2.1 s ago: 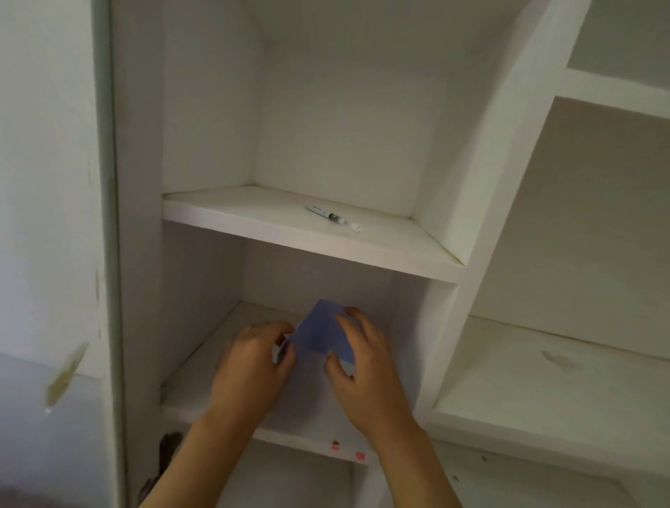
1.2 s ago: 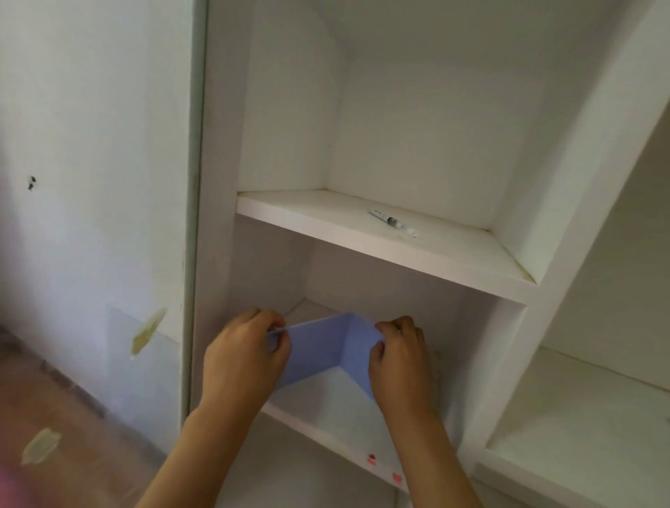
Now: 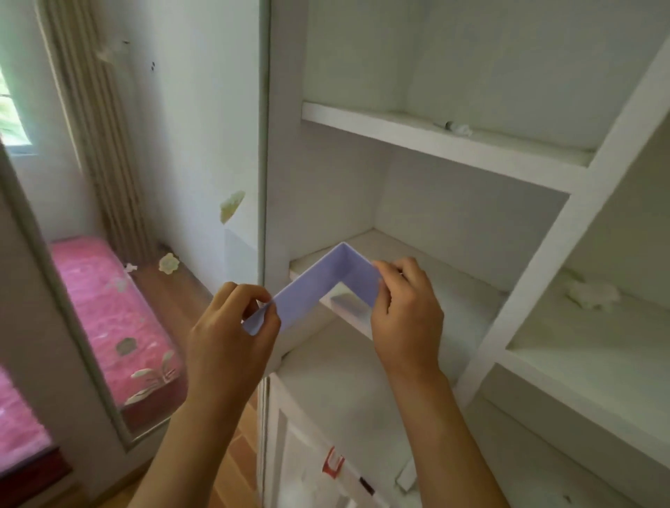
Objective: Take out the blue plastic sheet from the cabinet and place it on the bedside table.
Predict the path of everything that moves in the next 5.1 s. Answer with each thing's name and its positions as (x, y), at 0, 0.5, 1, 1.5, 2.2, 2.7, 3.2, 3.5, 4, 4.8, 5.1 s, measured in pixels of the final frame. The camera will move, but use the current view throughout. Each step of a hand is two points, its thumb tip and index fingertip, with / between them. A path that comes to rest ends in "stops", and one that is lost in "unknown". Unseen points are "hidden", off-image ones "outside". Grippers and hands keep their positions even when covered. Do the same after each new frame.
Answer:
blue L-shaped plastic sheet: (335, 267) (140, 367) hidden hidden hidden hidden hidden hidden hidden hidden hidden
left hand: (272, 308)/(265, 304) outside unknown
right hand: (391, 288)/(380, 268) (250, 372)/(236, 345) outside unknown

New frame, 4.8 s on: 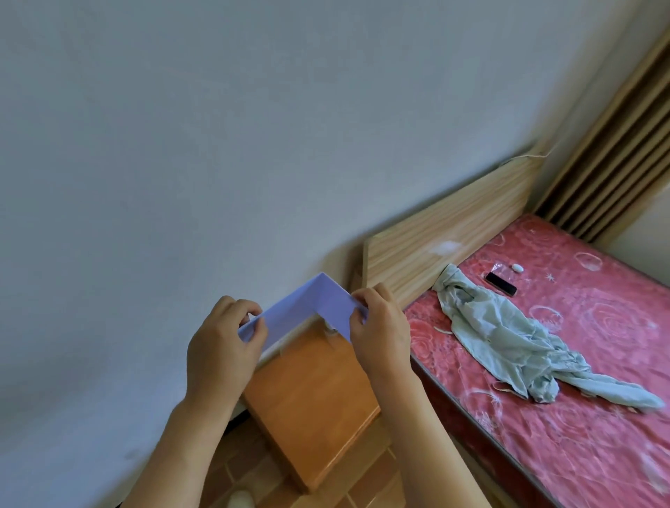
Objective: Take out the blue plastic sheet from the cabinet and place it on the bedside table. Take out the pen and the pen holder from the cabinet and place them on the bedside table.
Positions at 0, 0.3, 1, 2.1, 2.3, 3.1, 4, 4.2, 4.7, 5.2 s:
blue L-shaped plastic sheet: (313, 295) (281, 290) (288, 331) (287, 345) (286, 345) (284, 346) (279, 347) stops
left hand: (255, 322)/(257, 320) (223, 304)/(225, 300) (248, 346)/(251, 341) (257, 368)/(259, 363) (269, 361)/(270, 349) (269, 357)/(270, 344) (236, 375)/(243, 369) (239, 373)/(245, 366) (249, 363)/(253, 354) (280, 340)/(280, 327)
right hand: (362, 311)/(354, 303) (314, 304)/(308, 296) (313, 345)/(309, 338) (308, 361)/(304, 354) (306, 361)/(302, 354) (303, 359)/(301, 352) (302, 359)/(296, 357) (301, 359)/(297, 357) (304, 360)/(305, 354) (322, 348)/(329, 335)

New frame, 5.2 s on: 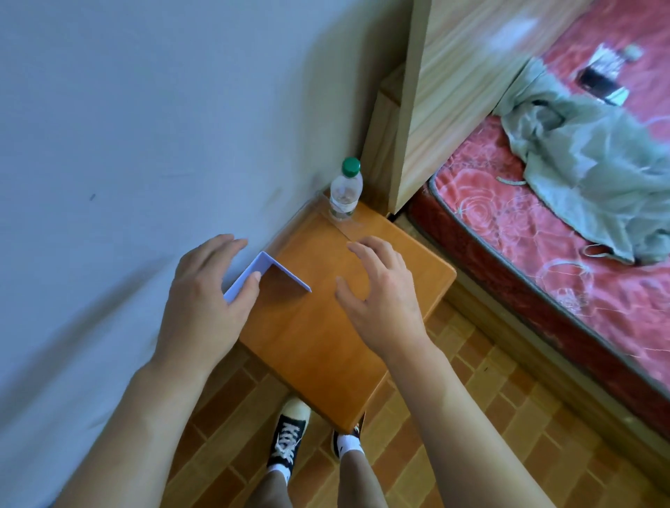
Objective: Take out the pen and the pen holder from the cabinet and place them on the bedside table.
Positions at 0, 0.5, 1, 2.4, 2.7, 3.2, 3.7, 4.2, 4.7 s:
left hand: (249, 275)/(243, 245) (378, 172)/(367, 56) unknown
right hand: (338, 274)/(348, 243) (564, 238)/(631, 130) unknown

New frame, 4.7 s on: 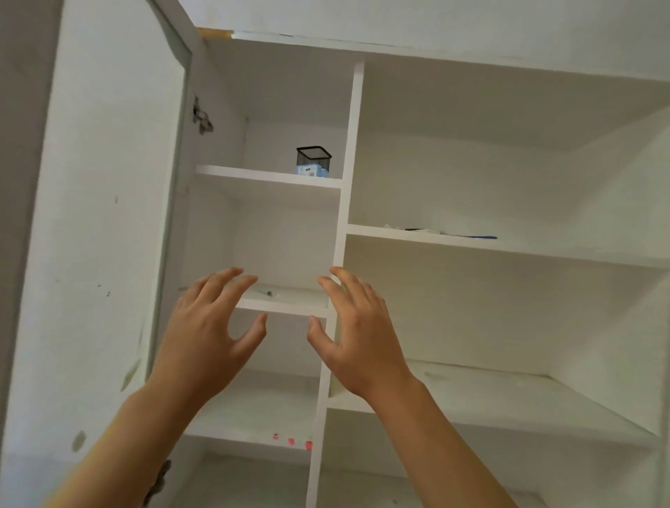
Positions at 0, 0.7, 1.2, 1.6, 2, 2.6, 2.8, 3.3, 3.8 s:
pen with clear cap: (269, 293) (269, 293) (269, 293) (267, 295) (268, 294) (273, 283) (275, 271) (275, 222) (275, 169)
left hand: (267, 319)/(254, 280) (259, 300)/(254, 280) (254, 301)/(254, 291) (253, 307)/(252, 295) (253, 303)/(253, 290) (265, 282)/(268, 279) (269, 271)/(271, 268) (266, 225)/(266, 222) (268, 174)/(268, 172)
right hand: (311, 315)/(320, 278) (268, 296)/(276, 272) (259, 305)/(264, 294) (265, 301)/(267, 298) (279, 295)/(270, 292) (287, 283)/(278, 277) (291, 270)/(283, 264) (302, 217)/(297, 210) (306, 157)/(305, 144)

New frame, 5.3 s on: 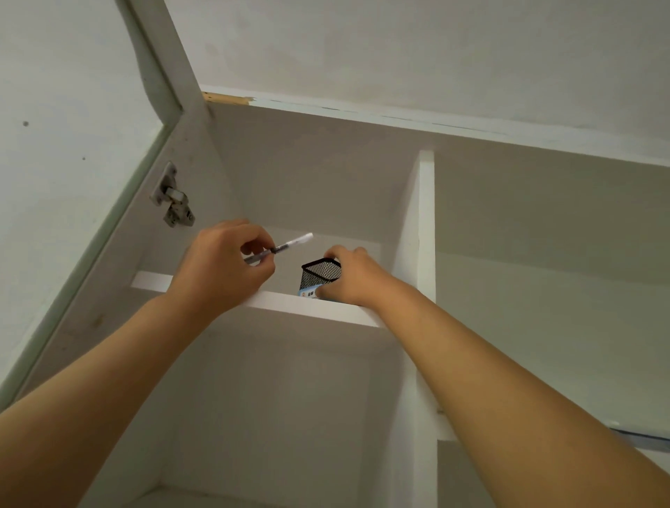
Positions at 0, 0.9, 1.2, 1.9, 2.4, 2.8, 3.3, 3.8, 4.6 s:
pen with clear cap: (276, 249) (277, 249) (276, 251) (274, 250) (274, 249) (263, 243) (263, 221) (213, 286) hidden
black mesh pen holder: (319, 280) (330, 280) (329, 281) (313, 277) (306, 273) (317, 257) (329, 245) (315, 289) hidden
left hand: (266, 257)/(270, 255) (266, 257)/(271, 252) (268, 257)/(272, 253) (265, 256)/(270, 252) (265, 257)/(268, 255) (252, 254)/(257, 248) (247, 233)/(253, 229) (178, 314)/(199, 304) unknown
right hand: (319, 291)/(325, 260) (314, 292)/(352, 267) (306, 290)/(350, 261) (312, 286)/(331, 284) (305, 292)/(327, 267) (318, 275)/(335, 236) (329, 264)/(358, 219) (309, 321)/(343, 254) unknown

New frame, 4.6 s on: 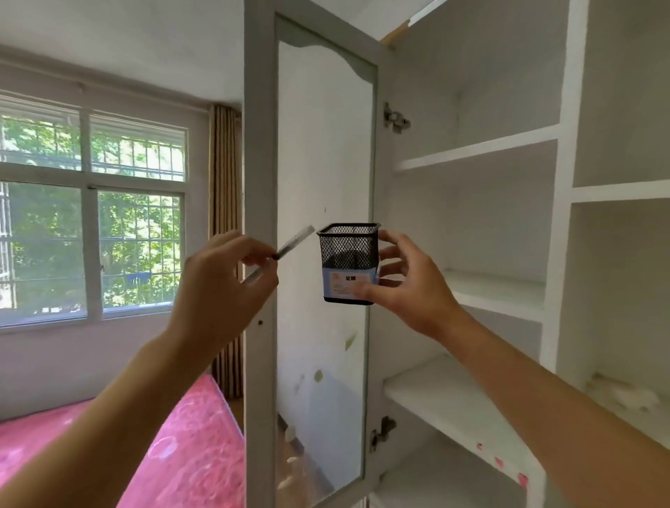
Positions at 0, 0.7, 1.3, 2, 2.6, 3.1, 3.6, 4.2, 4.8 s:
pen with clear cap: (278, 255) outside hidden hidden hidden hidden hidden hidden hidden
black mesh pen holder: (349, 263) (14, 383) outside outside hidden hidden hidden hidden hidden
left hand: (267, 266)/(272, 257) outside unknown
right hand: (355, 287)/(374, 235) (7, 427)/(65, 330) outside outside unknown

